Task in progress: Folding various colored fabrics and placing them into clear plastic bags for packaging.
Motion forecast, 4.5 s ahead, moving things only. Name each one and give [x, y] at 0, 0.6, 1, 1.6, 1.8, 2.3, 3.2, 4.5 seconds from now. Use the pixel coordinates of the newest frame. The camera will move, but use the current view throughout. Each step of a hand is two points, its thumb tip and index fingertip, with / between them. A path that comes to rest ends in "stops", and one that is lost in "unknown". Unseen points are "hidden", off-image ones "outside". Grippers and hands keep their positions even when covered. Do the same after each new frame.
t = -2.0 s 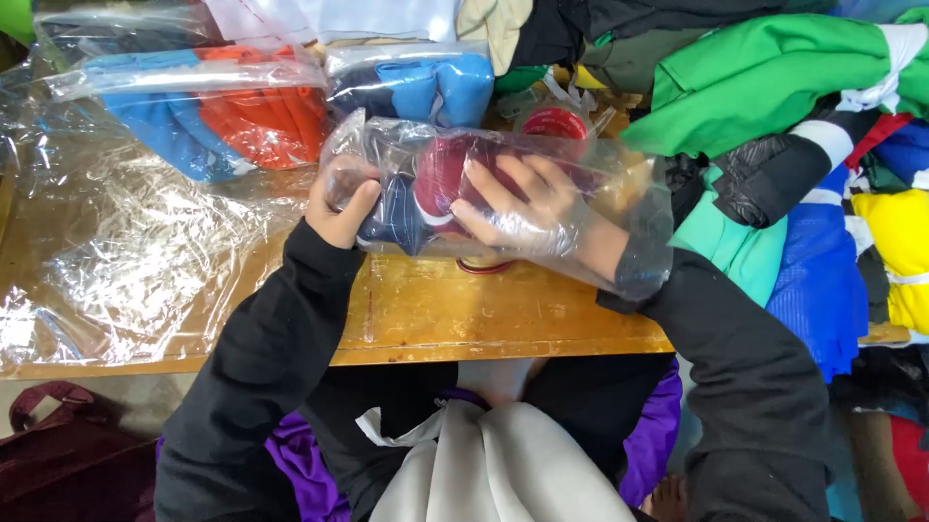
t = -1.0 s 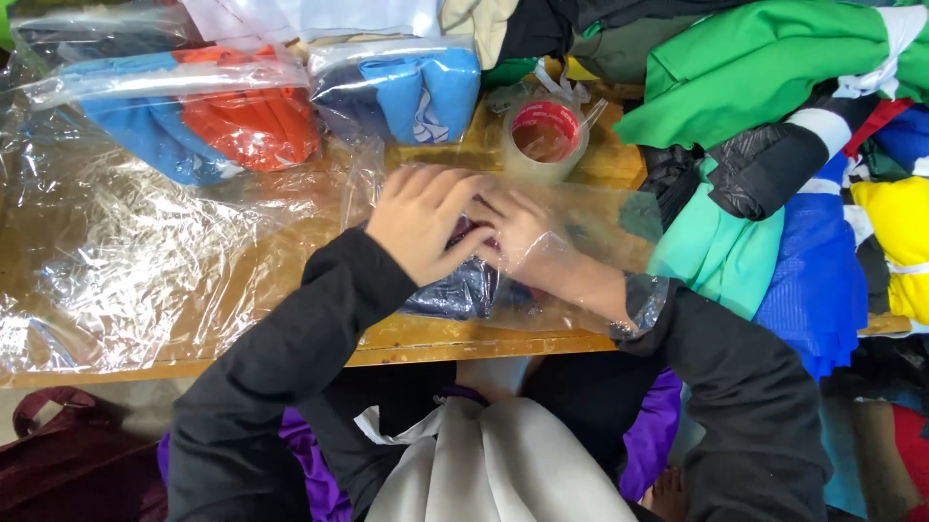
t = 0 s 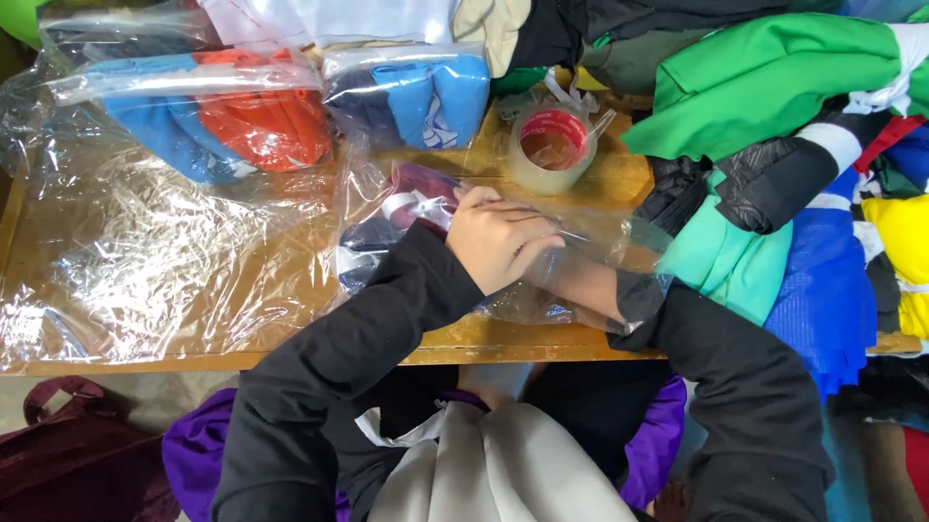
clear plastic bag: [493, 249] [494, 246] [484, 252] [521, 269] [522, 271] [515, 272] stops
maroon fabric bundle: [428, 203] [414, 201] [430, 209] [484, 225] [486, 227] [464, 225] [443, 226] [448, 235]
navy fabric bundle: [380, 261] [422, 283] [416, 282] [443, 296] [445, 301] [439, 303] [449, 300] [449, 303]
left hand: [564, 239]/[552, 239] [559, 250]/[556, 214] [359, 213]/[327, 192] [411, 207]/[405, 216] [419, 211]/[403, 225] [406, 208]/[401, 190] [405, 211]/[401, 191] [411, 209]/[404, 202]
right hand: [521, 259]/[514, 240] [454, 246]/[446, 198] [457, 252]/[444, 244] [471, 305]/[471, 277] [467, 310]/[468, 290] [467, 316]/[452, 284] [454, 228]/[440, 193] [466, 285]/[461, 220]

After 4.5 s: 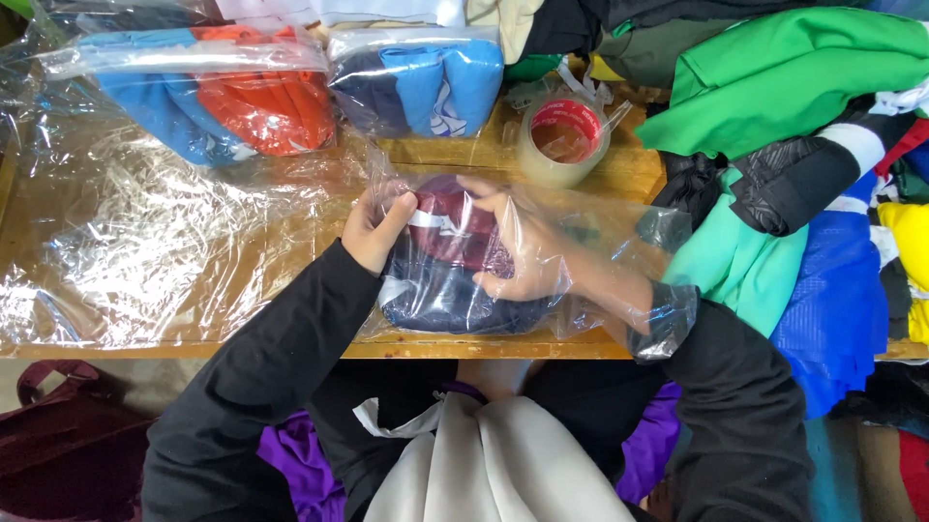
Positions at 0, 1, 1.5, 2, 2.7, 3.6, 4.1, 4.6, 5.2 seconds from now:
maroon fabric bundle: [457, 225] [451, 216] stops
left hand: [420, 197]/[412, 190] [418, 207]/[405, 188] [432, 194]/[417, 175] [421, 196]/[420, 173] [423, 202]/[422, 178] [437, 199]/[430, 186] [431, 205]/[423, 179] [420, 195]/[412, 164] [426, 210]/[400, 167]
right hand: [475, 277]/[472, 210] [469, 250]/[464, 190] [458, 249]/[470, 227] [462, 248]/[471, 220] [461, 247]/[465, 217] [458, 259]/[471, 221] [468, 255]/[452, 185] [467, 253]/[449, 188] [480, 211]/[469, 194]

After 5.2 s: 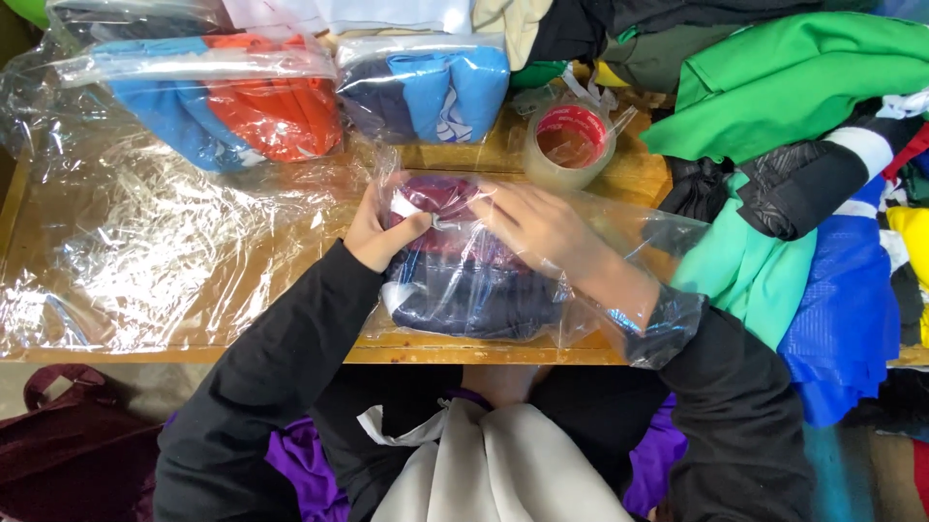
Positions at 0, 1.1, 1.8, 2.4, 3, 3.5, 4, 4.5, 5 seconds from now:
clear plastic bag: [534, 268] [525, 260] [529, 251] [540, 181] [619, 171] [421, 127] [422, 133] [420, 128] [362, 119]
maroon fabric bundle: [453, 222] [443, 215] [447, 205] [398, 166] [441, 183] [391, 181] [392, 187] [387, 184] [352, 163]
navy fabric bundle: [472, 297] [468, 292] [465, 280] [442, 254] [568, 216] [492, 166] [489, 164] [482, 167] [452, 142]
red-handled scissors: hidden hidden hidden hidden hidden [507, 258] [507, 258] [507, 258] [553, 230]
left hand: [431, 218]/[404, 175] [423, 212]/[387, 163] [403, 199]/[380, 153] [312, 190]/[316, 129] [386, 242]/[342, 150] [440, 209]/[415, 172] [433, 213]/[412, 237] [432, 210]/[389, 173] [372, 192]/[343, 167]
right hand: [484, 219]/[473, 202] [467, 240]/[471, 214] [508, 232]/[520, 228] [879, 238]/[849, 196] [518, 291]/[518, 269] [498, 251]/[543, 217] [509, 250]/[521, 177] [515, 244]/[523, 181] [580, 242]/[582, 231]

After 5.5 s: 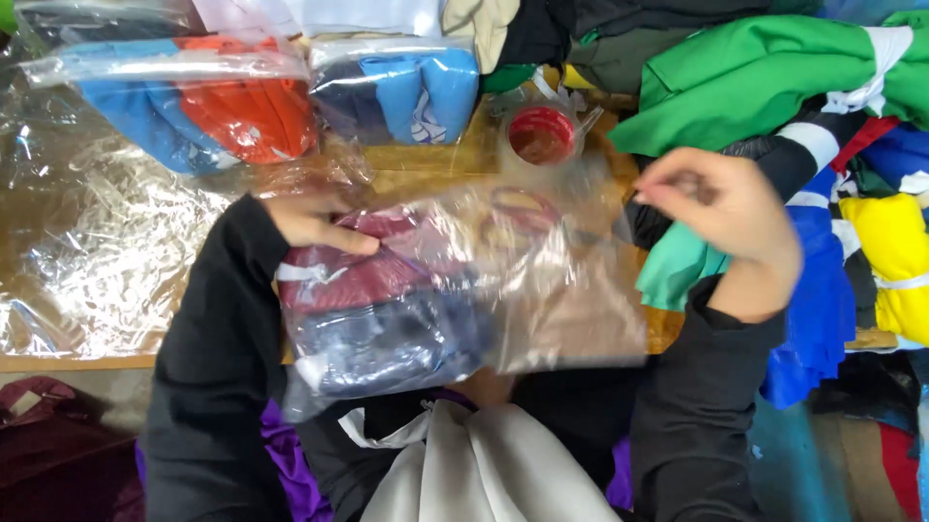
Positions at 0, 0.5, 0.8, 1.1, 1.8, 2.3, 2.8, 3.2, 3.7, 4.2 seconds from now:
clear plastic bag: [457, 290] [506, 273] [500, 266] [510, 268] [508, 273] [502, 280] stops
maroon fabric bundle: [377, 258] [450, 229] [456, 220] [442, 216] [443, 220] stops
navy fabric bundle: [389, 341] [437, 309] [428, 300] [426, 296] stops
left hand: [374, 246]/[381, 243] [462, 229]/[427, 219] [405, 179]/[386, 140] [371, 218]/[357, 177] [345, 209]/[347, 180] [358, 221]/[351, 186] [364, 230]/[355, 195] stops
right hand: [640, 212]/[629, 205] [525, 319]/[491, 309] [494, 340]/[461, 310] [460, 329]/[415, 293] [413, 325]/[380, 291] [405, 326]/[380, 283] [390, 321]/[388, 261] [407, 333]/[404, 253] [404, 329]/[397, 256] [399, 326]/[391, 240]

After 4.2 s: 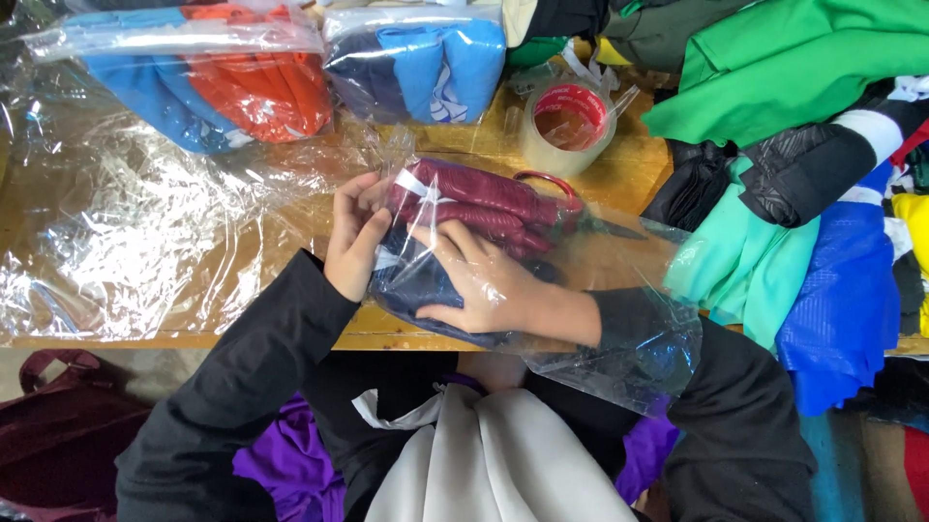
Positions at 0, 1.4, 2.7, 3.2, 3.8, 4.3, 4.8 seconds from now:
clear plastic bag: [530, 273] [533, 260] [488, 119] [501, 126] [390, 92] [433, 115] [504, 130]
maroon fabric bundle: [472, 206] [468, 197] [563, 178] [565, 171] [447, 107] [489, 152] [500, 210]
navy fabric bundle: [440, 287] [472, 284] [459, 183] [456, 164] [325, 105] [372, 128] [434, 136]
red-handled scissors: [581, 215] [581, 215] hidden hidden [552, 225] [603, 226] [603, 226]
left hand: [387, 210]/[374, 173] [457, 299]/[443, 217] [380, 127]/[408, 123] [459, 197]/[444, 158] [320, 116]/[336, 67] [365, 143]/[386, 98] [430, 162]/[397, 132]
right hand: [418, 314]/[412, 225] [501, 240]/[480, 201] [547, 234]/[564, 156] [546, 225]/[562, 184] [536, 246]/[524, 216] [543, 257]/[543, 232] [519, 293]/[533, 290]

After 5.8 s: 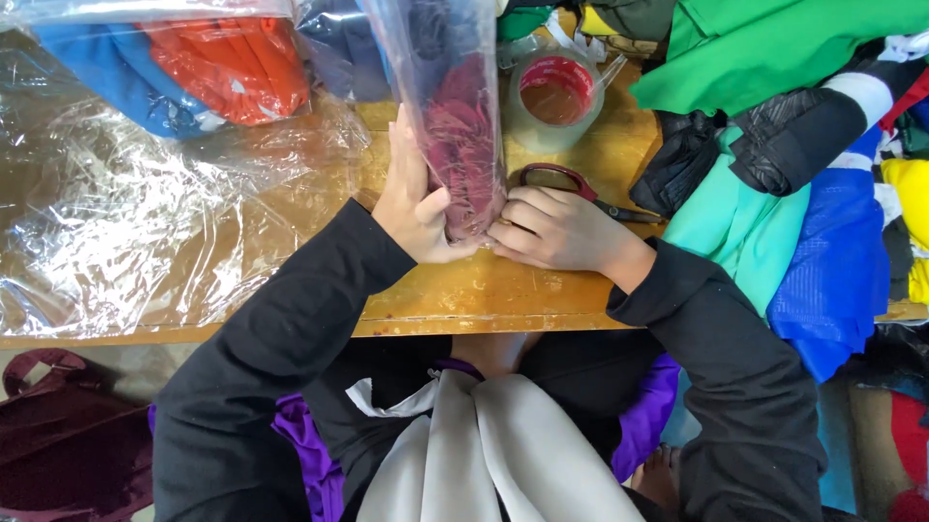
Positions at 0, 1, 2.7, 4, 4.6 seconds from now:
clear plastic bag: [450, 101] [479, 98] [508, 92] [507, 101] [472, 105]
maroon fabric bundle: [464, 149] [479, 149] [492, 165] [492, 168] [464, 157]
navy fabric bundle: [443, 43] [473, 39] [462, 63] [465, 71] [484, 48]
left hand: [497, 229]/[452, 197] [492, 243]/[460, 181] [476, 231]/[451, 168] [477, 232]/[451, 170] [468, 236]/[427, 160]
right hand: [486, 248]/[494, 226] [484, 240]/[488, 229] [568, 95]/[561, 96] [568, 93]/[592, 72] [477, 273]/[486, 276]

